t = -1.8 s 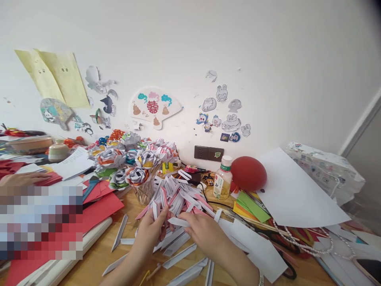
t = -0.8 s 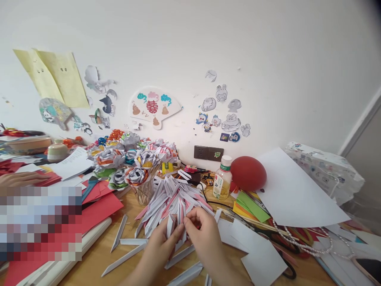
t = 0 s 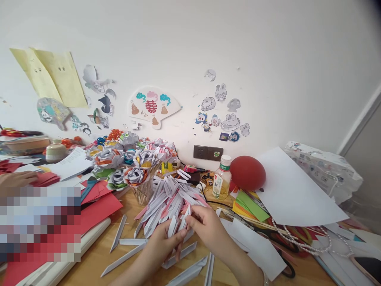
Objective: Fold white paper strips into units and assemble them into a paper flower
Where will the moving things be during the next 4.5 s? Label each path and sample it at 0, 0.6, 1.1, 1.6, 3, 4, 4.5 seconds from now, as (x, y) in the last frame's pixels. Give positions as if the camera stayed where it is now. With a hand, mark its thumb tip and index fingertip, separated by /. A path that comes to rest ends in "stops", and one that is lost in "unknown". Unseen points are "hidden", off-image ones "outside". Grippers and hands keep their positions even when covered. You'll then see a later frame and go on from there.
bundle of folded paper strips: (174, 226) (178, 232) (180, 221) (180, 222) (176, 225) (180, 237) (176, 242)
left hand: (191, 229)/(183, 234) (178, 212)/(181, 232) (181, 221)/(182, 238) (182, 220)/(180, 238) (172, 229)/(176, 230) (171, 239)/(186, 225) (173, 255)/(173, 251)
right hand: (187, 217)/(190, 225) (189, 219)/(191, 227) (182, 227)/(183, 222) (185, 226)/(184, 230) (191, 223)/(190, 213) (195, 215)/(192, 216) (202, 217)/(199, 223)

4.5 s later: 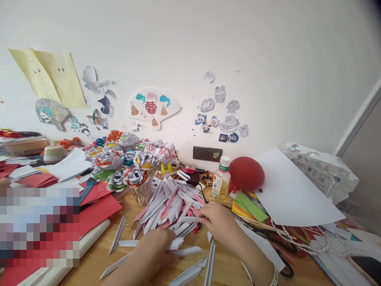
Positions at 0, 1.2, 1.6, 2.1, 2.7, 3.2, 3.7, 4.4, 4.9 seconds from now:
bundle of folded paper strips: (176, 243) (161, 220) (167, 222) (165, 218) (165, 218) (165, 217) (162, 219) (163, 219) (155, 211)
folded white paper strip: (190, 220) (176, 243) (180, 239) (178, 235) (178, 235) (178, 235) hidden hidden hidden
folded pink paper strip: hidden hidden hidden hidden (197, 216) (196, 216) (179, 217) (169, 215) hidden
left hand: (173, 256)/(172, 252) (177, 218)/(171, 223) (179, 218)/(170, 229) (176, 215)/(170, 228) (176, 215)/(170, 229) (176, 214)/(169, 229) (176, 213)/(170, 228) (177, 212)/(170, 228) (168, 206)/(160, 221)
right hand: (201, 218)/(198, 224) (180, 242)/(182, 243) (184, 234)/(184, 238) (198, 214)/(195, 220) (206, 214)/(204, 216) (205, 218)/(201, 219) (184, 222)/(177, 219) (181, 232)/(172, 216) (185, 231)/(178, 228)

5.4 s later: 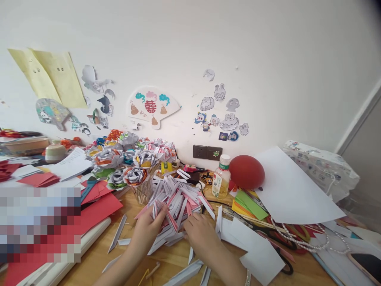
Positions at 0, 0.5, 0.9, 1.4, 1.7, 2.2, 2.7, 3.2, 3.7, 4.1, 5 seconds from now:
bundle of folded paper strips: (157, 211) (160, 212) (157, 211) (155, 211) (158, 213) (163, 218) (160, 217) (153, 215) (149, 213) (176, 228) (207, 240)
folded white paper strip: (176, 238) (182, 208) (180, 209) (175, 218) (177, 219) (179, 224) (174, 232) (171, 227) (170, 228) (192, 250) hidden
left hand: (168, 206)/(162, 219) (172, 208)/(165, 222) (171, 205)/(166, 222) (169, 204)/(164, 225) (173, 207)/(168, 227) (177, 213)/(170, 230) (175, 211)/(166, 228) (168, 207)/(159, 226) (162, 205)/(166, 212) (193, 224)/(189, 230) (205, 225)/(214, 234)
right hand: (186, 230)/(185, 230) (195, 215)/(185, 210) (194, 217)/(184, 201) (189, 226)/(176, 208) (186, 222)/(175, 213) (186, 220)/(177, 212) (176, 229)/(168, 217) (176, 231)/(168, 226) (177, 235)/(169, 231) (194, 249)/(193, 253) (216, 254)/(211, 262)

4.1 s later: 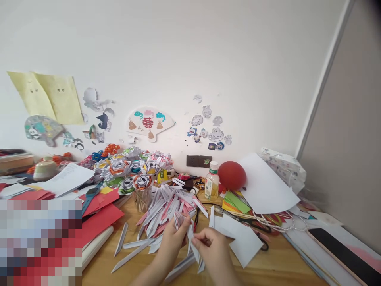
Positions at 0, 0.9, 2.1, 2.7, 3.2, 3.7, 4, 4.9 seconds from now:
bundle of folded paper strips: (179, 222) (203, 228) (208, 228) (216, 238) (208, 233) (201, 234) (198, 232) (204, 240)
left hand: (192, 215)/(188, 224) (201, 215)/(209, 223) (208, 221)/(216, 225) (223, 236)/(227, 239) (217, 227)/(219, 227) (207, 219)/(210, 233) (203, 216)/(205, 232) (206, 217)/(212, 228)
right hand: (193, 239)/(193, 243) (210, 238)/(207, 245) (209, 229)/(205, 231) (216, 237)/(206, 230) (210, 232)/(202, 230) (203, 238)/(198, 229) (201, 236)/(198, 220) (207, 238)/(201, 243)

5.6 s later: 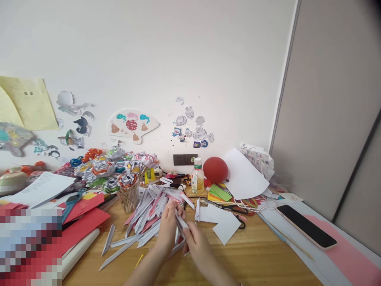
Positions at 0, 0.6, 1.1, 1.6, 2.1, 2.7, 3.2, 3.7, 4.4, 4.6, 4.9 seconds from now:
bundle of folded paper strips: (180, 221) (177, 222) (178, 223) (176, 223) (178, 227) (178, 227) (188, 214) (188, 216) (189, 209) (191, 211) (193, 214)
left hand: (175, 200)/(179, 212) (172, 200)/(178, 210) (173, 201)/(177, 212) (171, 198)/(176, 210) (176, 197)/(177, 214) (173, 197)/(177, 215) (186, 202)/(190, 201) (189, 203)/(194, 213) (192, 211)/(198, 210) (196, 214)/(204, 212) (196, 214)/(205, 213)
right hand: (184, 227)/(180, 233) (180, 233)/(177, 239) (180, 238)/(179, 243) (179, 238)/(173, 241) (177, 240)/(173, 238) (179, 233)/(178, 237) (194, 225)/(194, 231) (194, 226)/(192, 224) (194, 218)/(189, 220) (194, 217)/(191, 226) (196, 217)/(191, 226)

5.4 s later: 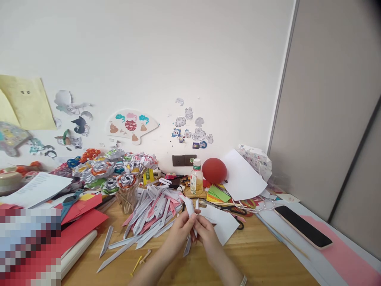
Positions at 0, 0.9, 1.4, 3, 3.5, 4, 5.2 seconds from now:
bundle of folded paper strips: (190, 214) (182, 220) (159, 208) (160, 212) (162, 213) (164, 212) (165, 212)
thin yellow wire tie: hidden hidden hidden hidden hidden (190, 197) (204, 199)
left hand: (199, 213)/(201, 213) (193, 213)/(201, 218) (166, 196)/(177, 204) (169, 200)/(176, 215) (171, 201)/(177, 215) (171, 200)/(180, 216) (176, 200)/(181, 216)
right hand: (194, 217)/(189, 225) (186, 224)/(183, 235) (196, 219)/(195, 218) (186, 196)/(184, 195) (184, 197)/(184, 199) (195, 198)/(193, 200) (207, 200)/(205, 202)

